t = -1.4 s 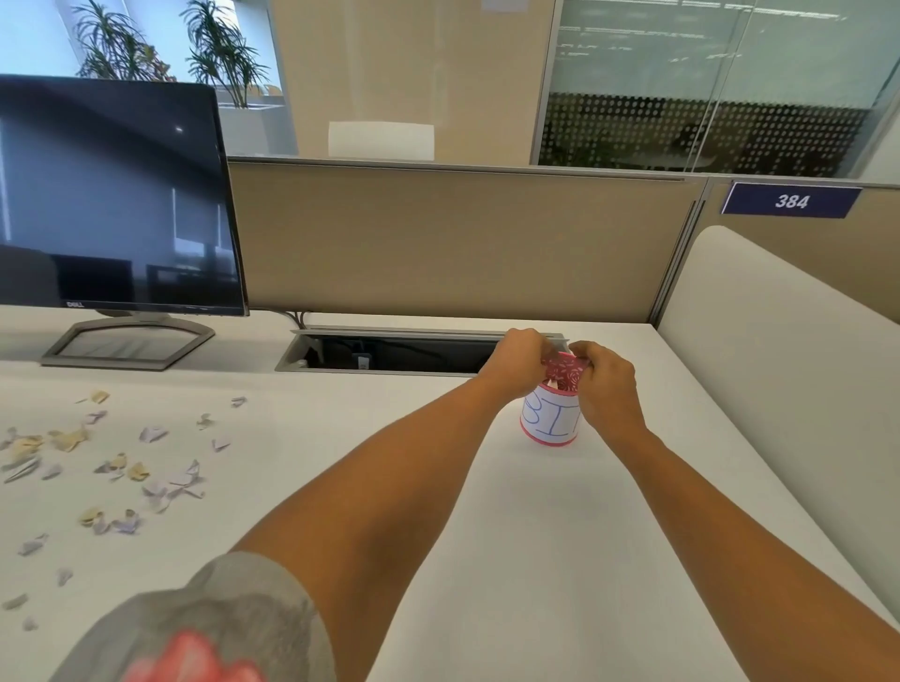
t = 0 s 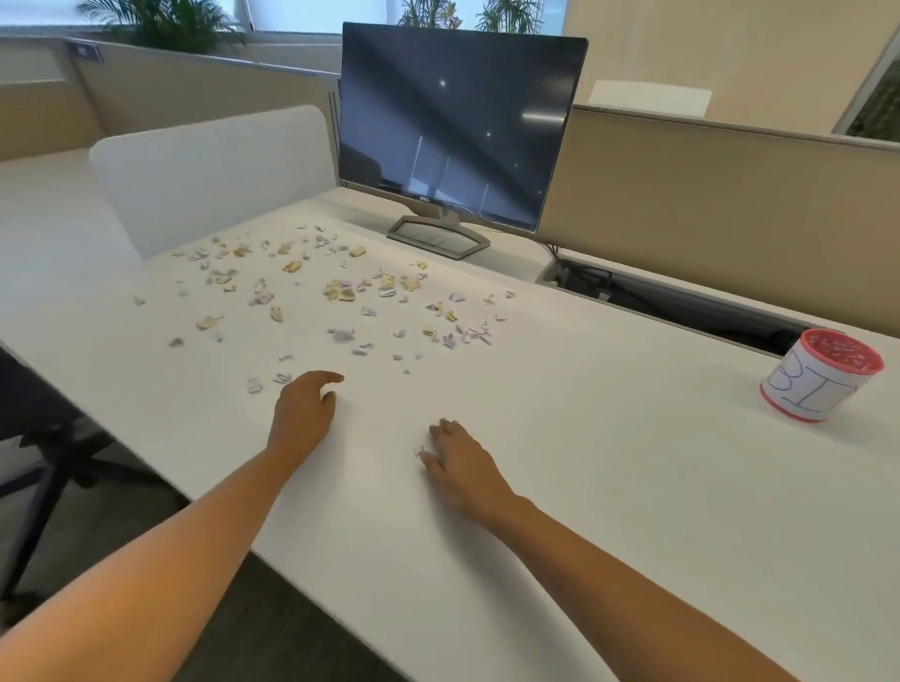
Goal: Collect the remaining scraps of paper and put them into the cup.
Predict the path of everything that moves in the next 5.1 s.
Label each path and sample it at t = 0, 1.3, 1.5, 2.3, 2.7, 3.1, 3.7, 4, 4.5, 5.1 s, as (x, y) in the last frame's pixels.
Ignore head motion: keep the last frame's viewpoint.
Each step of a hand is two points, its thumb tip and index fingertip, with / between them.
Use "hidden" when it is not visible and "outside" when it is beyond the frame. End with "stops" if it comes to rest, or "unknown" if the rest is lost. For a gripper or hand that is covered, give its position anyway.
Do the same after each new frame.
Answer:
left hand: (323, 394)/(337, 378) (268, 386)/(293, 359) (275, 381)/(295, 359) (340, 388)/(355, 393) (479, 380)/(491, 390) (655, 363)/(659, 360) (843, 319)/(840, 317) (835, 315)/(825, 321) (767, 323)/(776, 322) (499, 343)/(505, 333)
right hand: (425, 448)/(432, 421) (418, 369)/(405, 337) (400, 373)/(396, 354) (482, 418)/(470, 427) (613, 414)/(597, 412) (760, 400)/(748, 393) (891, 334)/(873, 333) (887, 332)/(863, 327) (855, 329)/(838, 325) (586, 346)/(570, 342)

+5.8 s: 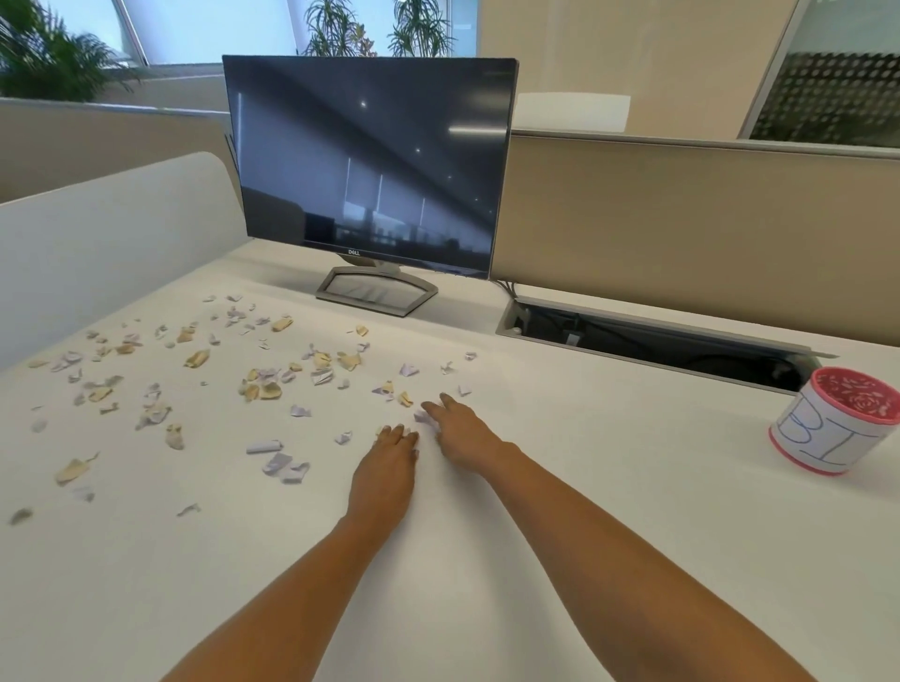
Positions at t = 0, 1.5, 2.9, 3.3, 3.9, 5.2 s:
lilac paper scraps: (423, 418) (712, 432) (888, 379) hidden hidden hidden
left hand: (406, 442)/(410, 420) (622, 455)/(635, 449) (882, 345)/(866, 358) (810, 358)/(804, 357) (603, 434)/(612, 427) (413, 456)/(420, 439)
right hand: (442, 432)/(424, 401) (717, 435)/(712, 430) outside/(880, 363) (886, 383)/(877, 366) (696, 439)/(680, 430) (458, 384)/(471, 350)

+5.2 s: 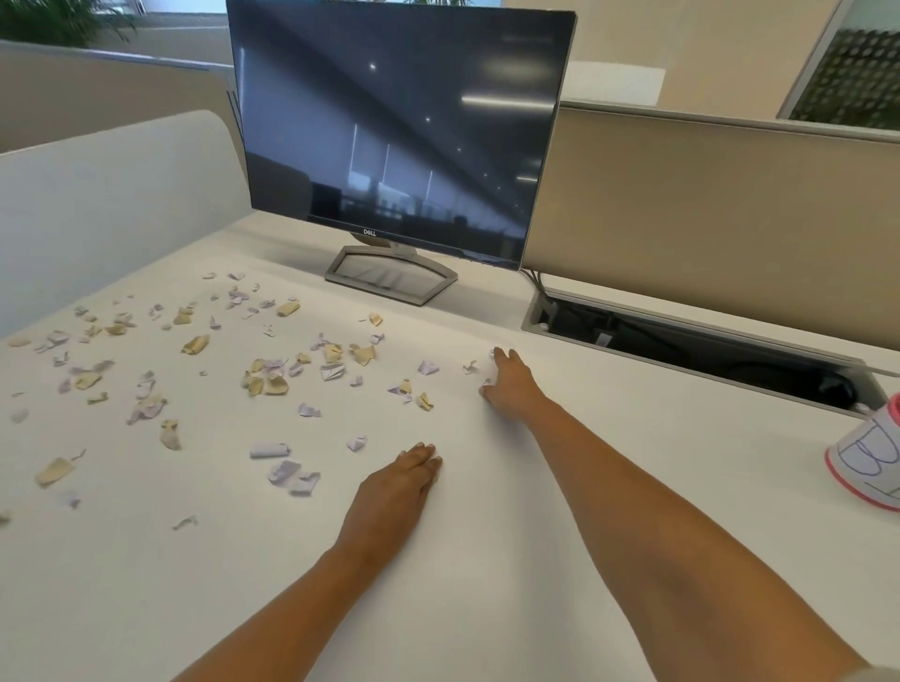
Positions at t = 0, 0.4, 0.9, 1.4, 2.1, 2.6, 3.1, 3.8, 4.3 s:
left hand: (436, 470)/(441, 448) (433, 484)/(445, 487) (423, 525)/(440, 503) (487, 502)/(509, 486) (833, 448)/(841, 422) outside outside (754, 452)/(749, 434) (413, 495)/(428, 480)
right hand: (482, 385)/(496, 348) (474, 382)/(457, 353) (490, 420)/(480, 419) (622, 498)/(606, 494) outside/(899, 448) outside outside (810, 474)/(785, 459) (560, 511)/(533, 505)

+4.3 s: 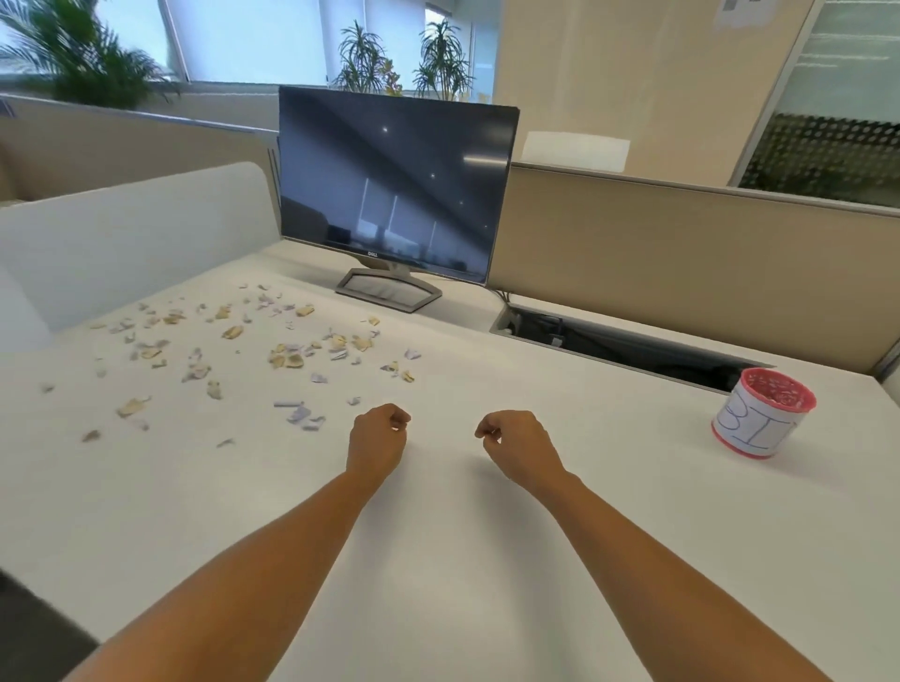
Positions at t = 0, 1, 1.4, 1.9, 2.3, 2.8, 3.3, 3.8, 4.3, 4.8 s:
large lilac paper scraps: (300, 415) (298, 420) (297, 422) (343, 431) (488, 431) (687, 404) (766, 371) hidden hidden hidden
small lilac paper scrap: (354, 401) (354, 401) (318, 443) hidden hidden hidden hidden hidden hidden hidden
left hand: (393, 427)/(405, 420) (295, 404)/(307, 398) (290, 412)/(304, 408) (326, 424)/(350, 428) (481, 424)/(494, 425) (693, 403)/(687, 394) (763, 368)/(761, 364) (762, 366)/(762, 354) (588, 391)/(589, 382) (364, 395)/(370, 376)
right hand: (495, 434)/(478, 434) (303, 424)/(339, 392) (327, 436)/(322, 450) (408, 457)/(403, 458) (576, 458)/(551, 455) (748, 423)/(735, 417) (797, 377)/(789, 372) (807, 375)/(796, 371) (644, 394)/(634, 387) (487, 390)/(466, 395)

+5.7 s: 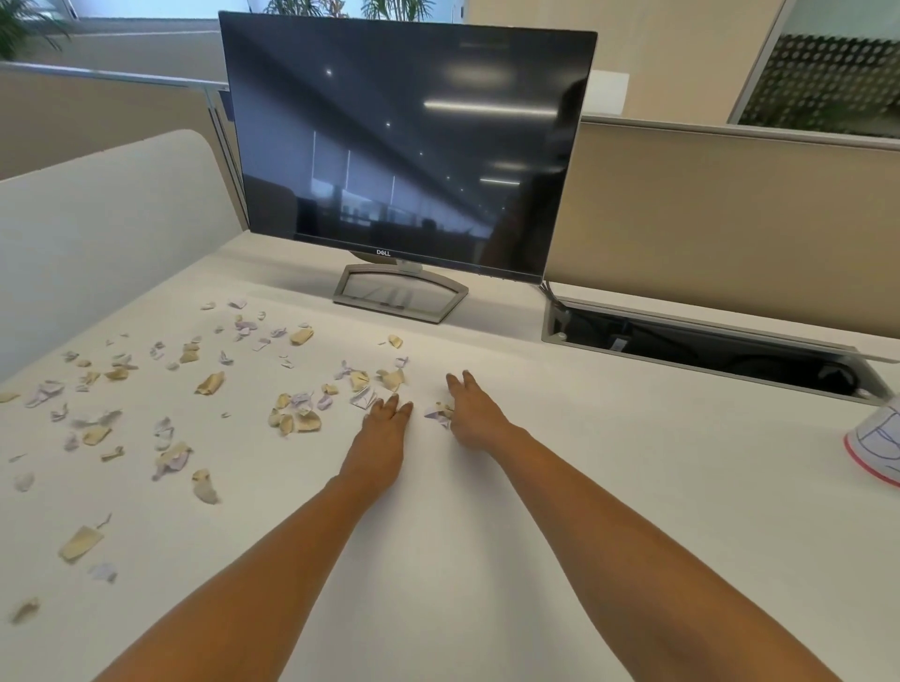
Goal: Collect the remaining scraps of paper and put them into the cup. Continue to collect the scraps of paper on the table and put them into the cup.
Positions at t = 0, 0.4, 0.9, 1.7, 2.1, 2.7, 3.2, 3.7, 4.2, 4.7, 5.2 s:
yellow and lilac paper scraps: (440, 415) (428, 425) hidden hidden hidden outside hidden hidden hidden hidden hidden
left hand: (385, 428)/(404, 388) (392, 427)/(400, 411) (389, 464)/(400, 464) (583, 507)/(595, 498) (766, 487)/(762, 476) outside outside outside (720, 528)/(720, 507) (380, 588)/(385, 549) (79, 622)/(4, 595)
right hand: (441, 415)/(450, 372) (437, 424)/(433, 427) (485, 470)/(470, 482) (745, 509)/(710, 499) outside/(885, 474) outside outside outside (767, 535)/(729, 522) (509, 570)/(489, 560) (296, 572)/(300, 539)

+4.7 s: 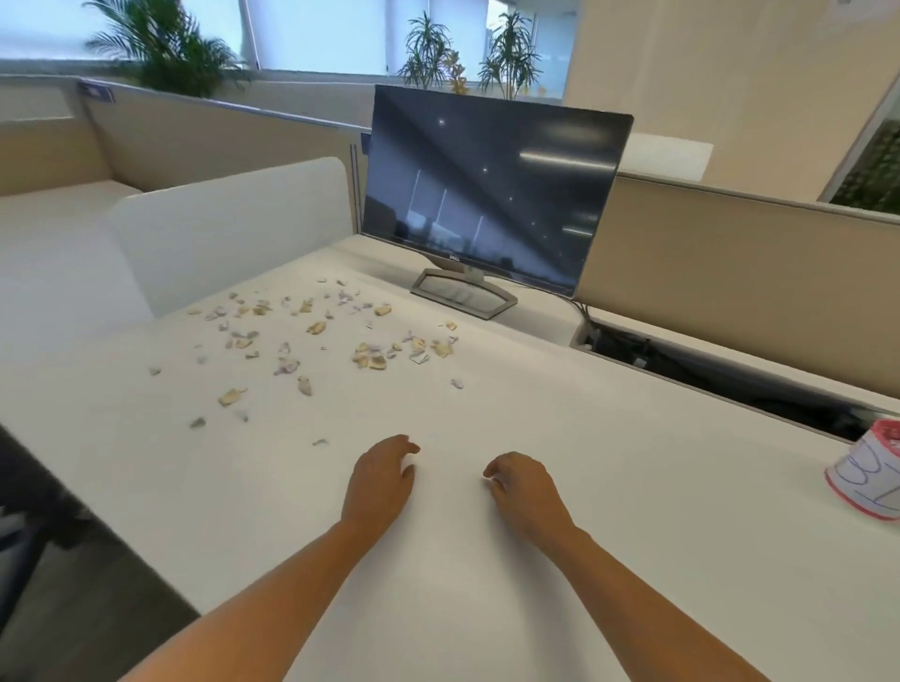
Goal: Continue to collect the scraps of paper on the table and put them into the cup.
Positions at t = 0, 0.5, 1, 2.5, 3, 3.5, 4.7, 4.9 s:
cream and lilac paper scraps: (295, 375) (295, 375) (295, 375) hidden (470, 405) (682, 443) hidden hidden
left hand: (406, 462)/(414, 443) (224, 437)/(190, 410) (253, 406)/(231, 382) (235, 409)/(253, 417) (337, 420)/(360, 413) (573, 430)/(587, 427) outside outside/(897, 413)
right hand: (497, 479)/(485, 473) (354, 442)/(359, 428) (299, 413)/(315, 398) (343, 413)/(338, 415) (475, 403)/(464, 404) (687, 441)/(671, 437) outside outside

